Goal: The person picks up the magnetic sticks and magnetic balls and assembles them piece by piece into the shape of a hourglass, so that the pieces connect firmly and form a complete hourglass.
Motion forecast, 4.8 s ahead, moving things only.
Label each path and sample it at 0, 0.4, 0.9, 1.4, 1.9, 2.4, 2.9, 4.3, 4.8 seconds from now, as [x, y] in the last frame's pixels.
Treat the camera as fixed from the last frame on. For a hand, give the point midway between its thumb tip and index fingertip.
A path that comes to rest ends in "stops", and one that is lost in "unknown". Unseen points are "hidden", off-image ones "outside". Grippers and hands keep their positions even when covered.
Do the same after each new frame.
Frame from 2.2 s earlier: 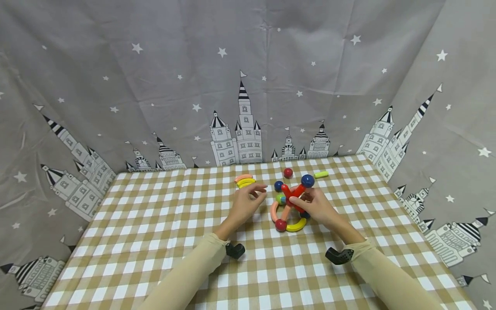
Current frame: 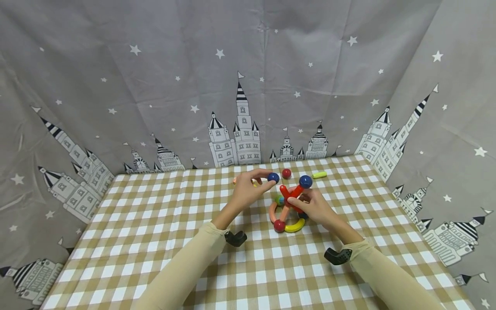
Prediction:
left hand: [265, 177] [267, 179] [270, 182] [270, 182] [255, 179] [238, 180] [244, 183] [245, 191] [247, 180]

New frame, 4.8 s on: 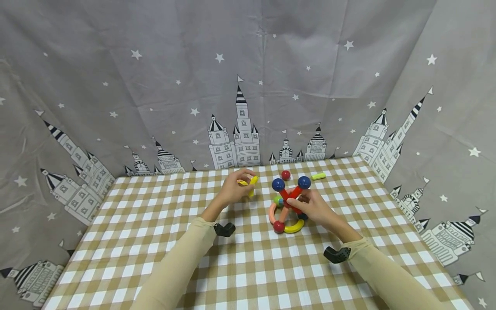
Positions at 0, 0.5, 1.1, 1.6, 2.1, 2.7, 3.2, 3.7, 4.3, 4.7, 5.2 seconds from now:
blue magnetic ball: [278, 184] [278, 184] [278, 184] [278, 184] [278, 184] [278, 187] [277, 188] [281, 191] [282, 193] [282, 194] [275, 196]
yellow curved magnetic stick: [253, 183] [269, 171] [273, 173] [272, 173] [272, 174] [271, 174] [272, 177] [277, 178] [280, 180] [278, 181] [271, 183]
left hand: [247, 181] [262, 167] [267, 169] [266, 170] [266, 170] [265, 170] [265, 172] [269, 175] [272, 176] [269, 178] [262, 180]
right hand: [277, 196] [276, 196] [276, 196] [278, 196] [282, 190] [286, 186] [284, 185] [283, 184] [282, 184] [280, 184] [277, 187]

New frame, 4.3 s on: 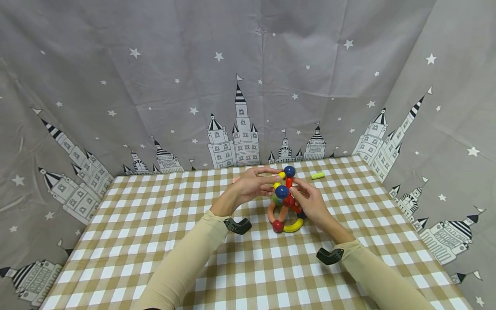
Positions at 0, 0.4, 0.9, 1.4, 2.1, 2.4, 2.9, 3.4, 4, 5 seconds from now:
blue magnetic ball: [281, 192] [281, 193] [274, 195] [273, 197] stops
yellow curved magnetic stick: [279, 179] [277, 180] [271, 182] [269, 184] stops
left hand: [271, 175] [269, 177] [261, 179] [259, 181] stops
right hand: [281, 183] [279, 183] [277, 186] [279, 186] [304, 174] [306, 174] [305, 175] [305, 178] [303, 180] [303, 181]

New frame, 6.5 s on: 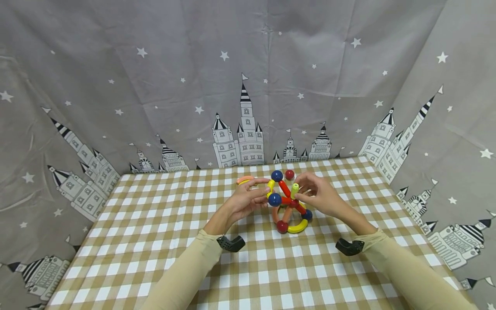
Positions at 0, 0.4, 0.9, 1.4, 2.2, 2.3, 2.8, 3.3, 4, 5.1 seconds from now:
blue magnetic ball: [274, 200] [274, 200] [274, 200] [274, 200] [267, 200] [263, 200] [253, 203] stops
yellow curved magnetic stick: [270, 186] [270, 186] [270, 186] [270, 186] [263, 187] [260, 187] [250, 189] stops
multicolored magnetic stick and ball structure: [289, 208] [289, 208] [289, 208] [288, 208] [282, 208] [279, 208] [270, 209] stops
light green straight magnetic stick: [295, 191] [295, 191] [295, 191] [295, 192] [287, 191] [284, 191] [274, 193] stops
left hand: [260, 184] [261, 185] [260, 185] [260, 185] [252, 185] [250, 185] [240, 187] stops
right hand: [285, 190] [290, 196] [294, 210] [293, 210] [286, 211] [283, 211] [277, 206] [283, 181] [281, 174] [284, 176]

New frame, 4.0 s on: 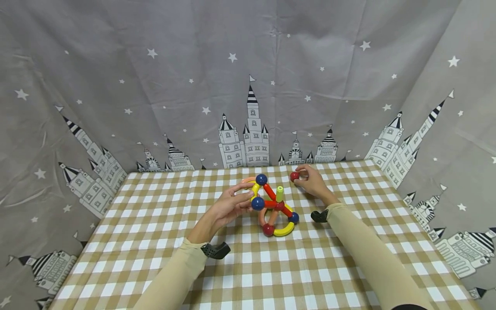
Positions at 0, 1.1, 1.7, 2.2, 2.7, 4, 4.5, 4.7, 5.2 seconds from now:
red magnetic ball: [295, 177] [299, 177] [301, 174] [298, 173] [290, 176] [278, 182] stops
right hand: [286, 176] [289, 177] [289, 174] [287, 175] [280, 178] [267, 183] [273, 183] [280, 194] [282, 212]

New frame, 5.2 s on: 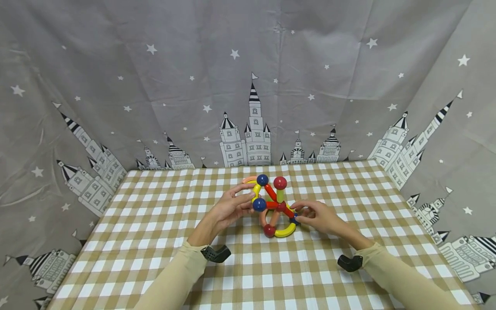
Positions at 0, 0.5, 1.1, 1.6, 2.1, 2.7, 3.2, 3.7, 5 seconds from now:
blue magnetic ball: [259, 204] [248, 204] [227, 204] stops
yellow curved magnetic stick: [257, 190] [247, 191] [226, 191] stops
multicolored magnetic stick and ball structure: [276, 211] [267, 210] [248, 210] stops
light green straight magnetic stick: [281, 195] [270, 195] [249, 194] stops
red magnetic ball: [281, 183] [269, 183] [247, 182] stops
yellow curved magnetic stick: hidden hidden [255, 183] [255, 183] [255, 183] [255, 184] [260, 185] [268, 186] [274, 181]
left hand: [246, 189] [236, 189] [215, 189] stops
right hand: [284, 213] [273, 214] [255, 213] [254, 206] [251, 183] [244, 183] [253, 186] [258, 188] [261, 180]

